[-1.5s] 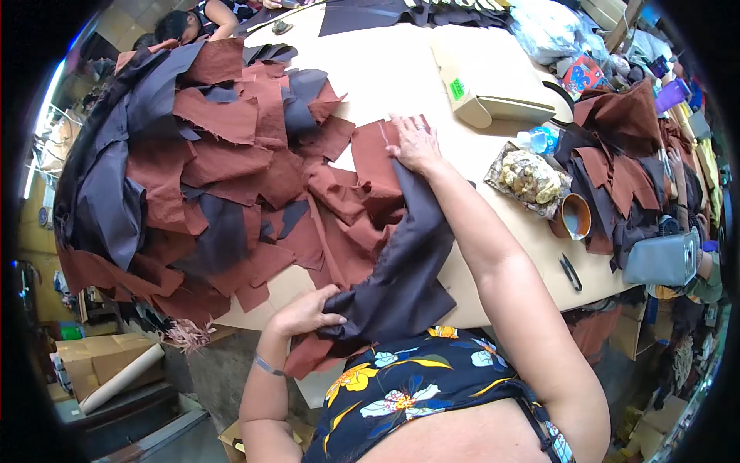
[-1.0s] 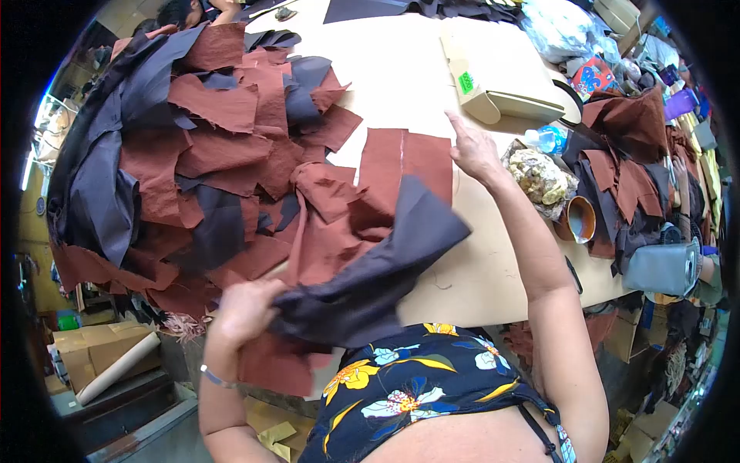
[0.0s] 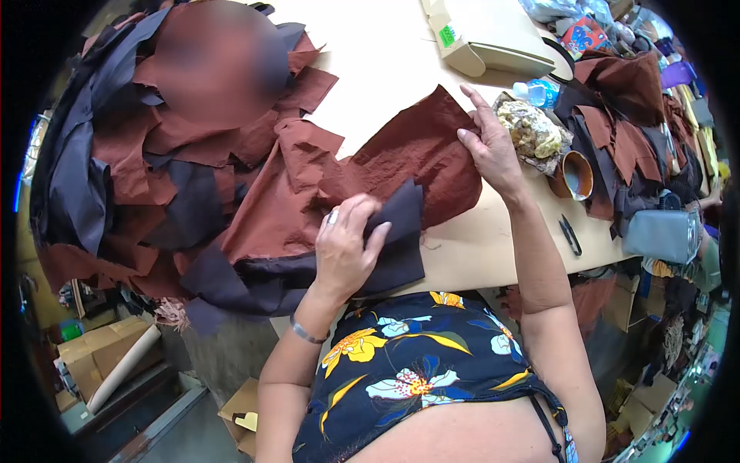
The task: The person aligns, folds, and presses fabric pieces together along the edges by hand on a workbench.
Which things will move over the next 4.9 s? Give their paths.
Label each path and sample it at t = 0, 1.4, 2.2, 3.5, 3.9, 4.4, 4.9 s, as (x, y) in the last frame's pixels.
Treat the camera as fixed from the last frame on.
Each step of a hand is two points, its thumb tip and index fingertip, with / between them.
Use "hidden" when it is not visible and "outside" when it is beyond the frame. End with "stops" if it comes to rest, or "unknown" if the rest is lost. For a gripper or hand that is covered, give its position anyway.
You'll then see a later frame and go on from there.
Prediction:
rust and navy sewn fabric piece: (324, 203) (370, 12) (353, 38) stops
rust and navy sewn fabric piece: (619, 87) (619, 87) (612, 81) (334, 195) (312, 191) (343, 203) (373, 183)
left hand: (392, 231)/(378, 203) (347, 22)/outside (398, 85)/(395, 52) (226, 140)/(221, 108) (445, 197)/(442, 178) (351, 208)/(357, 183) (293, 151)/(302, 143)
right hand: (460, 130)/(464, 85) (627, 155)/(637, 135) (645, 77)/(648, 57) (448, 213)/(439, 170) (485, 120)/(469, 89) (516, 94)/(496, 57) (499, 95)/(466, 60)

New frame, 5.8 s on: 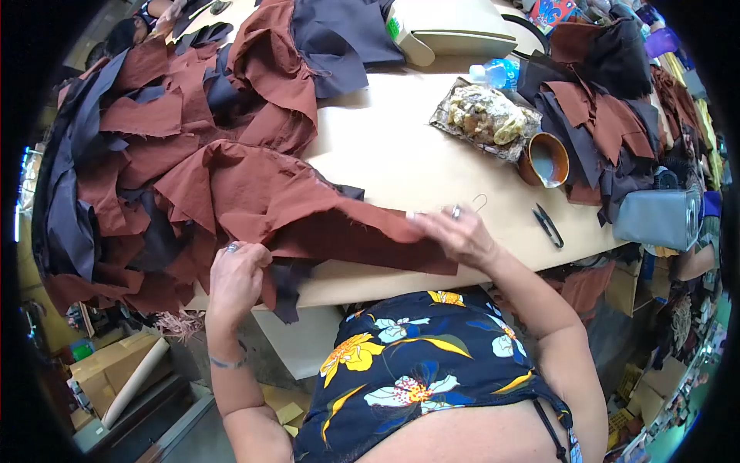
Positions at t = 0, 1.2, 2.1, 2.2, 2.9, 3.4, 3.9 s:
rust and navy sewn fabric piece: (283, 214) (296, 223) (305, 227) (305, 226) (295, 225) (304, 229) (308, 197)
black thread snips: (548, 226) hidden (497, 233) (493, 233) (544, 227) stops
left hand: (260, 267)/(264, 257) (384, 229)/(377, 221) (461, 228)/(455, 223) (461, 228)/(456, 222) (466, 234)/(463, 228) (292, 202)/(290, 184) (349, 247)/(367, 221)
right hand: (434, 232)/(411, 212) (534, 228)/(537, 200) (510, 247)/(507, 214) (508, 247)/(501, 212) (490, 240)/(509, 197) (492, 151)/(479, 112) (486, 171)/(471, 146)

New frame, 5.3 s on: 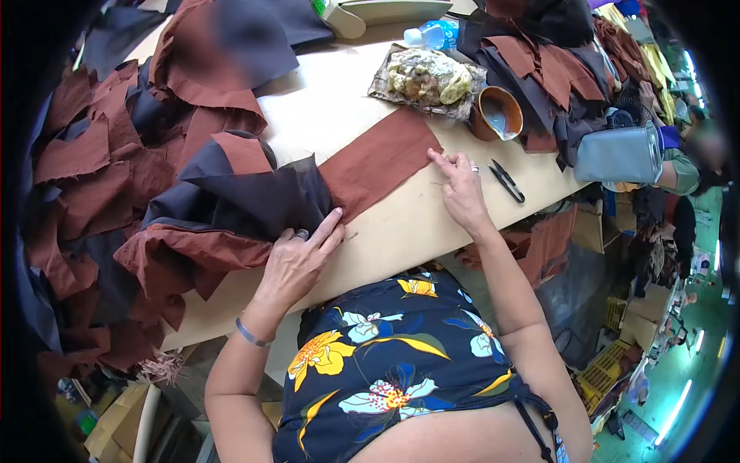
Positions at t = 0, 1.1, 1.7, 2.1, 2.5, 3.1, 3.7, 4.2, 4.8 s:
rust and navy sewn fabric piece: (260, 203) (253, 209) (250, 214) (249, 217) (253, 215) (243, 219) (243, 224) (239, 225) (233, 230)
left hand: (317, 251)/(337, 226) (319, 253)/(334, 230) (322, 262)/(333, 235) (322, 265)/(334, 237) (323, 261)/(334, 238) (321, 265)/(332, 239) (322, 271)/(320, 258) (320, 272)/(319, 261) (303, 288)/(302, 267)
right hand: (447, 182)/(433, 158) (418, 204)/(405, 176) (404, 216)/(384, 187) (392, 222)/(370, 198) (517, 151)/(508, 120) (471, 179)/(454, 158) (389, 227)/(376, 194) (357, 247)/(338, 223) (388, 218)/(354, 208)

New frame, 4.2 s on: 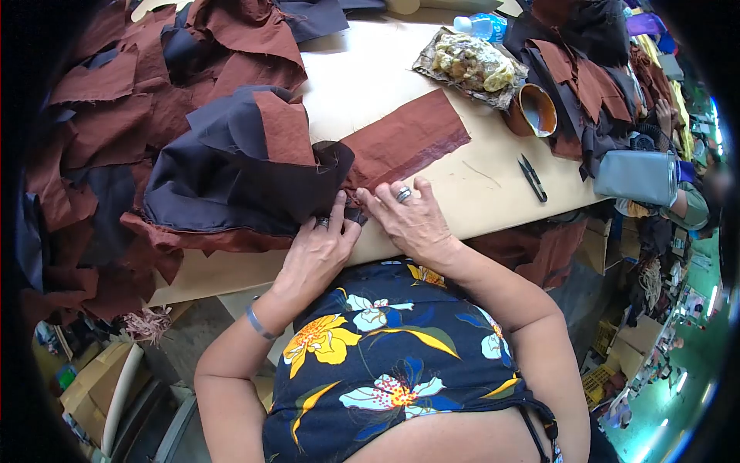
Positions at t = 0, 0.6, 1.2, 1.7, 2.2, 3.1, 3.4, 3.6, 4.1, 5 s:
rust and navy sewn fabric piece: (260, 174) (256, 174) (185, 124) (177, 83) (209, 112) (282, 150) (281, 150) (276, 151) (284, 155) (280, 157)
left hand: (339, 236)/(339, 225) (322, 247)/(326, 223) (96, 180)/(93, 172) unknown
right hand: (382, 215)/(366, 187) (419, 189)/(387, 172) (442, 113)/(423, 59) (360, 26)/outside (353, 57)/outside (461, 148)/(448, 122) (466, 143)/(455, 119) (472, 151)/(462, 127) (524, 141)/(536, 111) (487, 181)/(489, 153)

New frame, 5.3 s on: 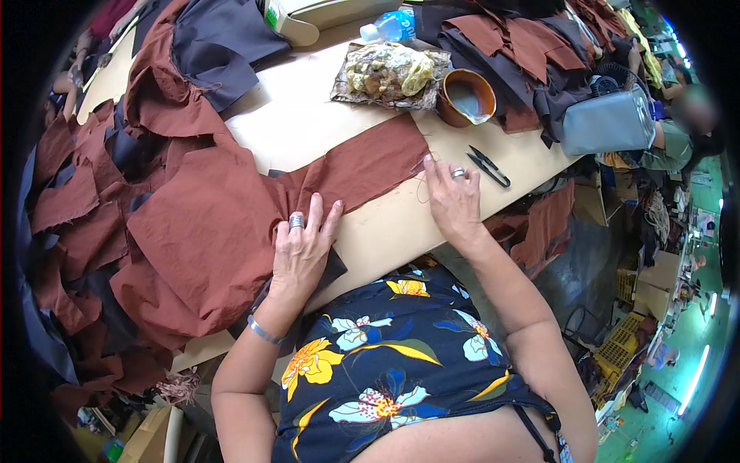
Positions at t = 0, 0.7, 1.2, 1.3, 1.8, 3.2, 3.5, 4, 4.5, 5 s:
rust and navy sewn fabric piece: (231, 231) (229, 235) (230, 236) (227, 236) (227, 234) (220, 241) stops
left hand: (319, 233)/(336, 200) (319, 236)/(332, 202) (316, 238)/(331, 204) (316, 237)/(332, 203) (315, 238)/(330, 204) (310, 255)/(308, 238) stops
right hand: (436, 185)/(430, 156) (424, 193)/(411, 162) (405, 210)/(383, 187) (446, 175)/(425, 150) (480, 132)/(478, 103) (391, 207)/(377, 178) (351, 234)/(336, 207) (474, 133)/(471, 102) (390, 214)/(361, 195) (346, 232)/(329, 203)

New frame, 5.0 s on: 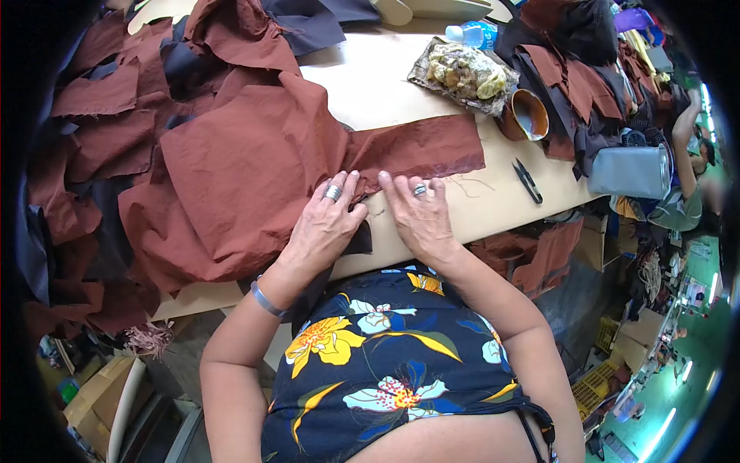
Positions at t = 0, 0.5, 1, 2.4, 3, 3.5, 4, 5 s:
rust and navy sewn fabric piece: (257, 179) (258, 183) (263, 178) (240, 174) (259, 166) (279, 157) (239, 186) (268, 181)
left hand: (353, 218)/(356, 204) (351, 215)/(358, 201) (349, 214)/(355, 202) (220, 239)/(207, 216) (188, 146)/(195, 150) (162, 248)/(134, 249) (138, 258)/(141, 237) (242, 290)/(221, 271)
right hand: (397, 205)/(388, 172) (389, 202)/(370, 181) (432, 197)/(410, 178) (373, 116)/(326, 58) (386, 78)/(359, 27) (366, 55)/(350, 18) (367, 58)/(348, 21) (369, 68)/(347, 29)

